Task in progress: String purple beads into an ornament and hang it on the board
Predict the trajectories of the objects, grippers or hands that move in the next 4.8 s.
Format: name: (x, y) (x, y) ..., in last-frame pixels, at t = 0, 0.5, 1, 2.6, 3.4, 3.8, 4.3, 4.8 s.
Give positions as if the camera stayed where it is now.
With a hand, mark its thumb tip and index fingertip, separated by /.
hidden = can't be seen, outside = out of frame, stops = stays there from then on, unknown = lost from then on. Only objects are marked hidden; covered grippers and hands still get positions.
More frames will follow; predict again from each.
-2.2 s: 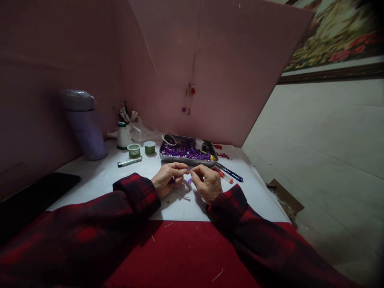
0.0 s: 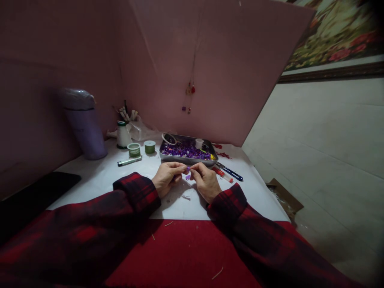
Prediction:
purple beaded ornament on clear line: (188, 178) (188, 179) (191, 179) (189, 180) (187, 185) (186, 186) (184, 187) (181, 189)
left hand: (188, 166)/(186, 170) (184, 166)/(187, 168) (184, 164)/(184, 169) (179, 159)/(167, 167) (167, 147)/(153, 156) (166, 154)/(154, 161) (191, 166)/(192, 163) (192, 162)/(187, 164)
right hand: (192, 170)/(191, 173) (194, 167)/(194, 171) (194, 168)/(194, 171) (228, 151)/(225, 149) (247, 145)/(244, 149) (237, 140)/(235, 144) (195, 161)/(195, 166) (190, 163)/(188, 170)

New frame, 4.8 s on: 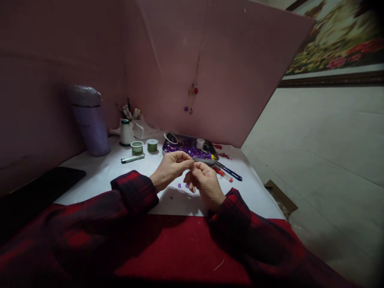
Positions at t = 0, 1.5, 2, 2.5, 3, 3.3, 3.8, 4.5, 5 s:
purple beaded ornament on clear line: (185, 186) (188, 184) (188, 184) (187, 185) (187, 185) (187, 184) (192, 175) (191, 171) (187, 176)
handful of purple beads: hidden (107, 134) (112, 135) (121, 138) (125, 138) (123, 138) (115, 134) stops
left hand: (196, 160)/(191, 163) (111, 122)/(110, 119) (117, 123)/(114, 123) (128, 125)/(126, 124) (131, 127)/(128, 124) (129, 127)/(127, 125) (121, 122)/(117, 122) stops
right hand: (194, 161)/(192, 168) (242, 147)/(244, 145) (226, 149)/(225, 150) (189, 175)/(194, 179) (201, 153)/(203, 159) (234, 127)/(236, 131) (272, 139)/(273, 137) (276, 141)/(275, 146) (268, 138)/(269, 143)

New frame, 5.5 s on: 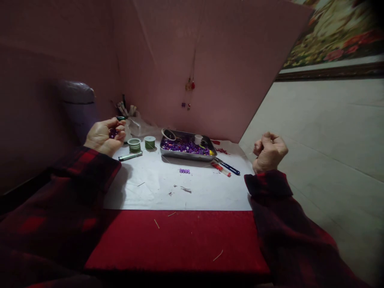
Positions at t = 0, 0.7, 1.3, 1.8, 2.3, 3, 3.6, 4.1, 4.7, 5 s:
purple beaded ornament on clear line: (185, 171) (182, 174) (179, 174) (179, 173) (179, 174) (179, 174) (180, 175) (180, 176) (178, 180) (177, 181)
handful of purple beads: (113, 132) (111, 134) (110, 134) (116, 136) (125, 138) hidden hidden hidden hidden hidden
left hand: (118, 121)/(118, 120) (116, 123)/(114, 121) (114, 122)/(113, 121) (121, 124)/(120, 121) (132, 126)/(132, 124) (180, 162)/(178, 165) (180, 171)/(179, 173) (179, 172)/(180, 174) (180, 173)/(180, 177) (181, 174)/(182, 177)
right hand: (266, 131)/(267, 137) (277, 117)/(283, 120) (277, 105)/(283, 108) (261, 116)/(263, 121) (216, 138)/(219, 145) (185, 173)/(184, 173) (185, 176)/(183, 176) (184, 173)/(185, 175) (185, 170)/(187, 172) (184, 170)/(188, 171)

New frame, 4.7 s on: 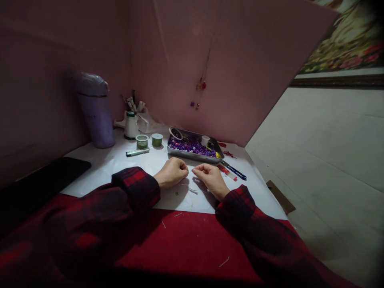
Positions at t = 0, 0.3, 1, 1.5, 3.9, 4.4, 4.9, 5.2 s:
purple beaded ornament on clear line: (184, 180) (183, 181) (183, 176) (183, 174) (189, 177) (194, 170) (188, 163) (190, 164)
left hand: (187, 172)/(187, 176) (188, 173)/(189, 177) (187, 180)/(188, 182) (180, 186)/(184, 188) unknown
right hand: (193, 170)/(194, 172) (192, 170)/(195, 172) (194, 170)/(195, 173) (195, 169)/(194, 174) (202, 164)/(202, 169) (206, 162)/(207, 167) (206, 161)/(206, 166) (203, 163)/(202, 168)

